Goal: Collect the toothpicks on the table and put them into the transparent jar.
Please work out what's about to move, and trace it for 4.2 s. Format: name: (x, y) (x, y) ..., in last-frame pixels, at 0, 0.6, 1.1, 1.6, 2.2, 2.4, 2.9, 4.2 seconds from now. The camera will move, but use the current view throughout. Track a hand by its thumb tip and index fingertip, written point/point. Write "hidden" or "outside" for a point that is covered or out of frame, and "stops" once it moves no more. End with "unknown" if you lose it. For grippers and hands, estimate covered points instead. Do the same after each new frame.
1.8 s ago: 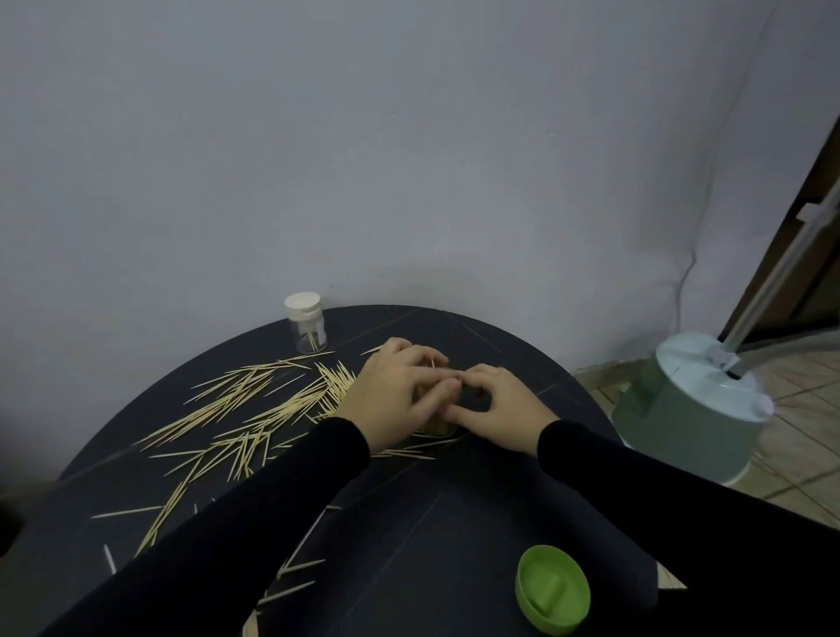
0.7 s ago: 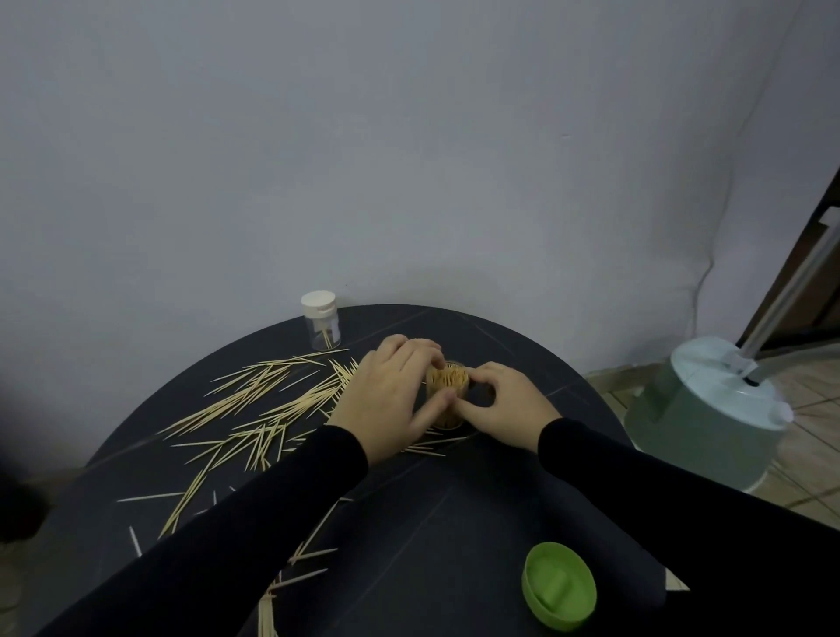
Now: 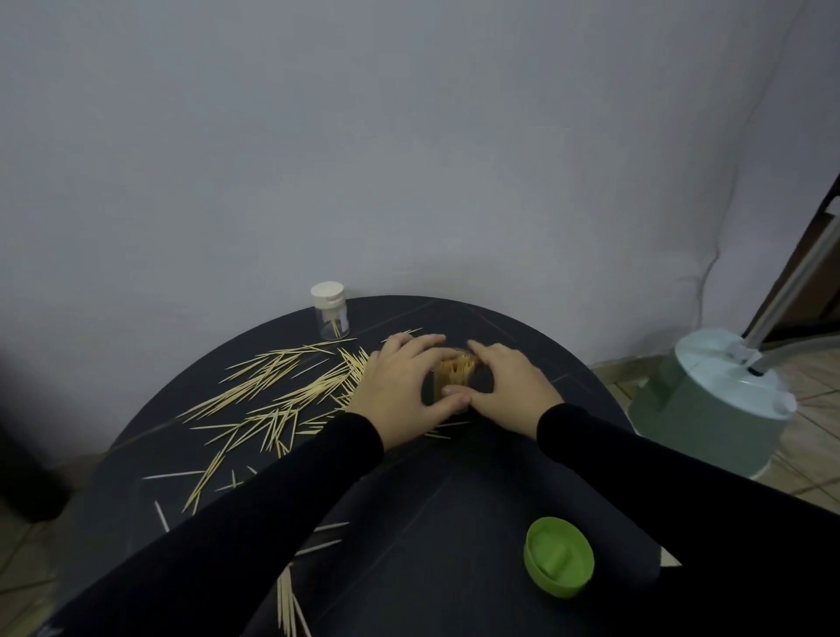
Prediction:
small bunch of toothpicks: hidden (356, 431) (362, 432) (369, 427) (413, 313) (430, 306) (446, 353) hidden
small bunch of toothpicks: hidden (398, 431) (395, 431) (406, 425) (445, 316) (464, 324) (460, 340) hidden
left hand: (469, 393)/(460, 350) (353, 433)/(361, 408) (362, 420)/(370, 412) (366, 419)/(370, 411) (409, 322)/(414, 320) (431, 303)/(433, 299) (450, 351)/(449, 343) (470, 376)/(453, 321)
right hand: (444, 386)/(463, 336) (408, 432)/(409, 406) (399, 423)/(392, 409) (412, 419)/(416, 412) (450, 326)/(447, 320) (466, 314)/(463, 305) (457, 349)/(456, 342) (458, 381)/(458, 340)

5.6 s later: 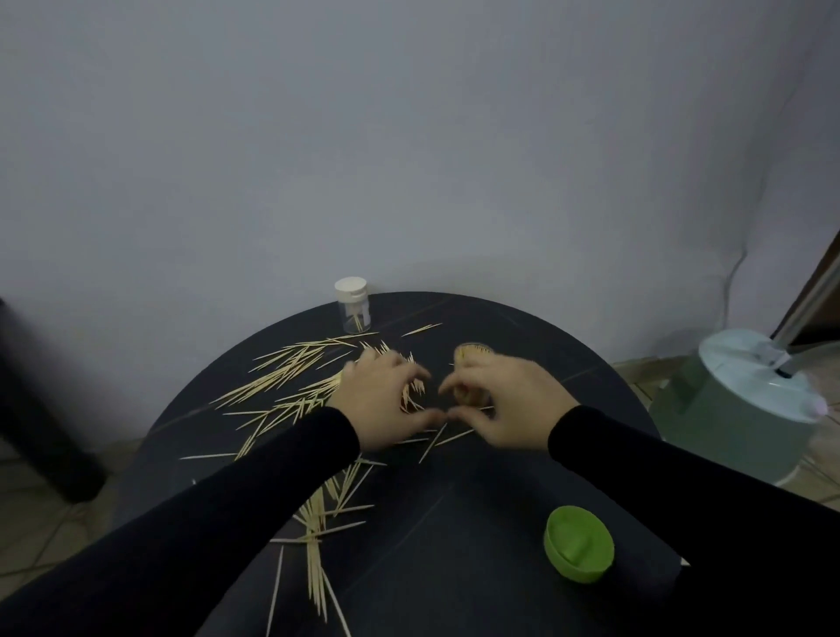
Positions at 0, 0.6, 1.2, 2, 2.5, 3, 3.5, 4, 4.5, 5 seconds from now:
small bunch of toothpicks: hidden (395, 440) (379, 431) (411, 413) (423, 336) (461, 319) (470, 346) hidden hidden hidden
small bunch of toothpicks: (454, 437) (428, 436) (401, 433) (440, 403) (475, 315) (474, 331) (477, 343) hidden hidden hidden
left hand: (446, 406)/(433, 369) (398, 430)/(408, 419) (386, 423)/(393, 416) (409, 420)/(424, 400) (421, 338)/(428, 339) (459, 310)/(466, 304) (472, 343)/(475, 339) (473, 353)/(494, 320) (471, 372)/(480, 344) (474, 357)/(479, 326)
right hand: (447, 408)/(436, 383) (445, 418)/(437, 410) (406, 422)/(401, 419) (453, 406)/(450, 397) (475, 325)/(469, 323) (470, 338)/(461, 335) (473, 349)/(476, 347) (471, 370)/(473, 340) (466, 371)/(472, 341) (468, 373)/(482, 348)

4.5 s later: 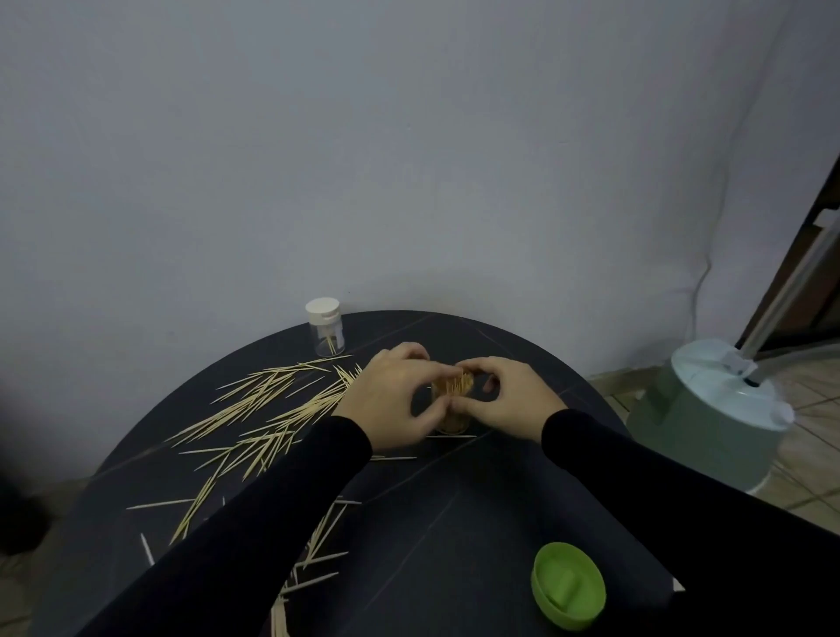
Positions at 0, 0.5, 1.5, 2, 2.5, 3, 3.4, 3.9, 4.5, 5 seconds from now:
open transparent toothpick jar: (453, 402) (459, 401) (475, 393) (454, 398) (438, 409) (436, 409) (436, 416) stops
single wooden toothpick: (450, 437) (450, 437) (457, 430) (420, 418) (422, 363) hidden hidden hidden hidden hidden
small bunch of toothpicks: hidden hidden hidden hidden hidden hidden hidden hidden (362, 427) (357, 398)
small bunch of toothpicks: hidden hidden hidden hidden hidden hidden hidden (366, 389) (368, 393) (360, 346)
left hand: (450, 398)/(458, 367) (452, 383)/(457, 349) (456, 426)/(450, 420) (411, 413)/(412, 404) (417, 349)/(419, 333) (411, 370)/(426, 362) (343, 393)/(341, 387) (352, 428)/(377, 400) (359, 430)/(380, 411) (350, 397)/(366, 383)
right hand: (444, 397)/(450, 363) (447, 399)/(460, 371) (455, 388)/(481, 369) (438, 397)/(459, 366) (429, 410)/(436, 372) (425, 412)/(436, 365) (356, 413)/(348, 398) (369, 392)/(383, 380) (373, 385)/(381, 372) (349, 345)/(360, 344)

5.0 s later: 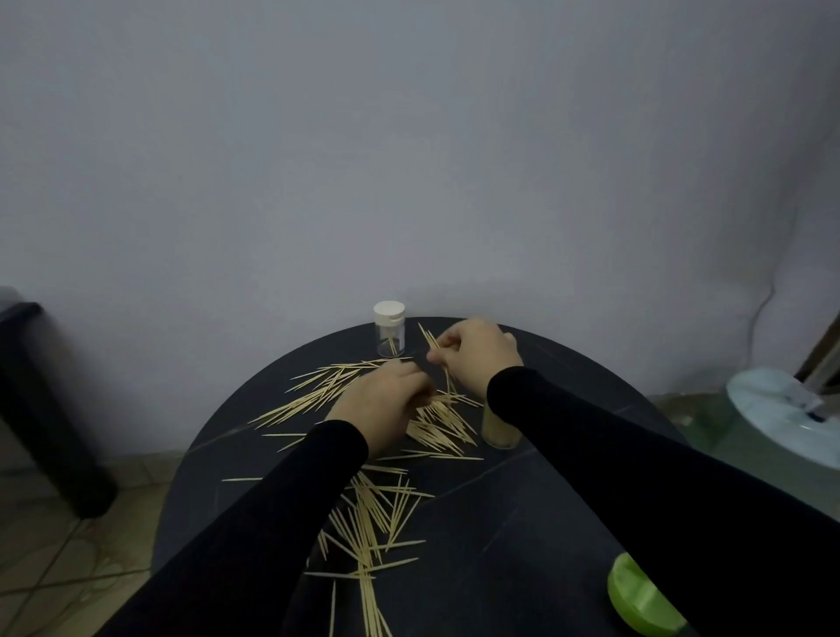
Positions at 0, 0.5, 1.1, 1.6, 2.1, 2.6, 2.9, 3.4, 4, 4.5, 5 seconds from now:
small bunch of toothpicks: (430, 397) (454, 349) (500, 366) (507, 384) (508, 386) hidden hidden hidden hidden hidden hidden
small bunch of toothpicks: (434, 348) (519, 342) (512, 367) (512, 384) (518, 385) hidden hidden hidden hidden hidden hidden
left hand: (424, 396)/(439, 383) (452, 349)/(457, 341) (505, 376)/(502, 371) (508, 374)/(513, 359) (509, 368)/(513, 364) (516, 396)/(524, 340) (515, 374)/(531, 349) (521, 396)/(517, 346) (514, 447)/(515, 384) (521, 437)/(513, 388) (412, 446)/(425, 446)
right hand: (425, 347)/(433, 346) (509, 323)/(508, 322) (504, 373)/(501, 368) (508, 376)/(502, 370) (507, 380)/(509, 378) (503, 417)/(507, 377) (498, 418)/(504, 386) (503, 412)/(504, 387) (490, 435)/(507, 408) (495, 435)/(507, 411) (434, 453)/(416, 414)

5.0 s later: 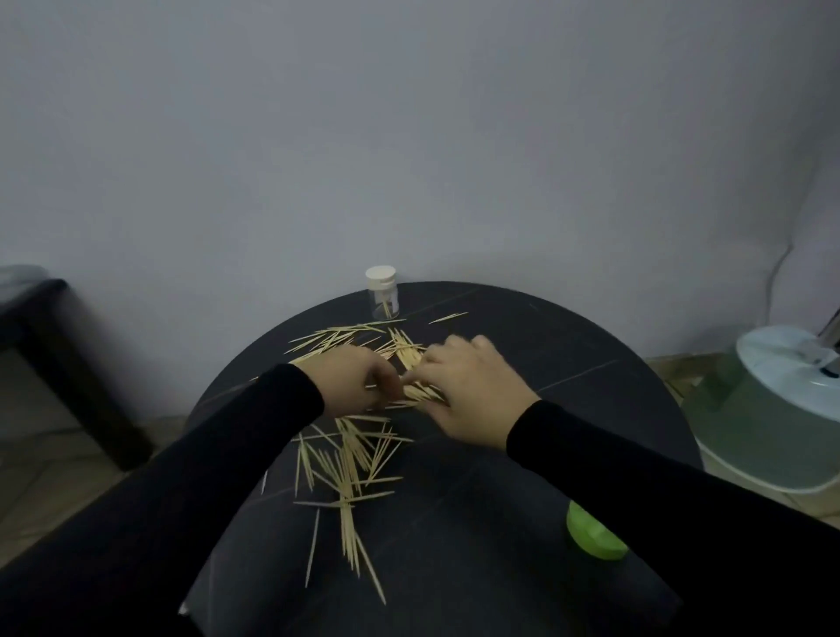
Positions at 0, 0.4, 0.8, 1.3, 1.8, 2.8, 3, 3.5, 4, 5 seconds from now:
small bunch of toothpicks: hidden hidden hidden (345, 446) (371, 429) (431, 345) (456, 322) (476, 329) (474, 325) (484, 352)
small bunch of toothpicks: hidden hidden hidden (381, 444) (393, 429) (474, 315) (488, 316) (494, 315) (490, 331) (490, 353)
left hand: (392, 396)/(404, 397) (312, 497)/(336, 489) (328, 527)/(340, 524) (349, 453)/(366, 423) (372, 422)/(383, 411) (432, 345)/(434, 347) (450, 331)/(451, 332) (475, 336)/(479, 339) (480, 324)/(489, 317) (479, 349)/(487, 321)
right hand: (406, 400)/(393, 367) (321, 548)/(376, 504) (358, 500)/(374, 491) (383, 445)/(367, 407) (392, 423)/(398, 413) (481, 313)/(477, 311) (483, 313)/(480, 311) (488, 310)/(482, 310) (483, 327)/(477, 328) (482, 368)/(484, 331)

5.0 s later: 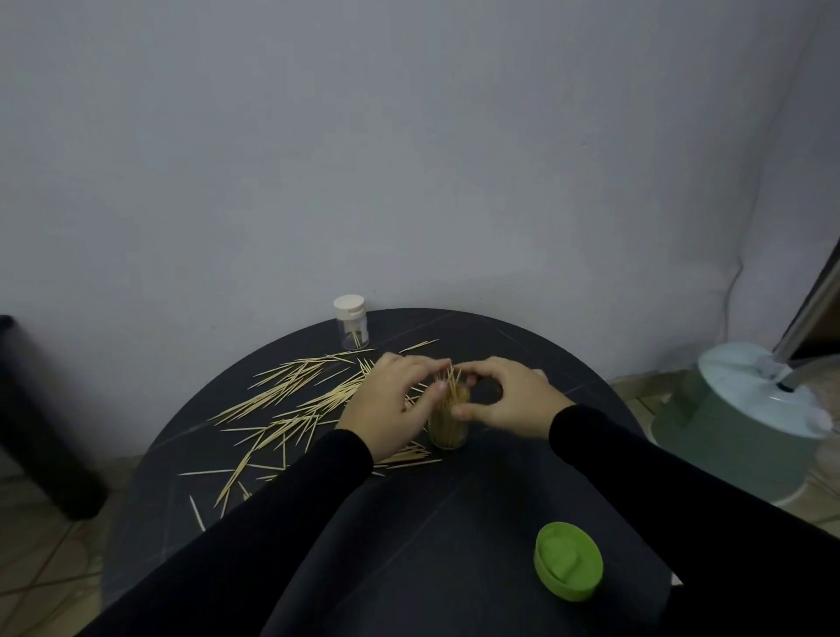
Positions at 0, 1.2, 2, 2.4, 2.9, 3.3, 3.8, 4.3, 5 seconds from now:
small bunch of toothpicks: hidden hidden (358, 463) (359, 463) (386, 391) (433, 339) (454, 372) hidden hidden
small bunch of toothpicks: hidden hidden (385, 460) (384, 462) (411, 363) (456, 341) (460, 371) hidden hidden
left hand: (444, 381)/(452, 352) (459, 407)/(464, 370) (353, 466)/(365, 448) (362, 452)/(365, 444) (387, 392)/(390, 391) (435, 341)/(439, 327) (449, 363)/(454, 351) (452, 372)/(456, 352) (458, 405)/(455, 366)
right hand: (447, 400)/(450, 361) (447, 398)/(456, 366) (391, 459)/(379, 436) (396, 450)/(390, 438) (419, 369)/(413, 367) (453, 342)/(447, 335) (454, 376)/(450, 361) (445, 400)/(446, 366) (446, 399)/(447, 367)

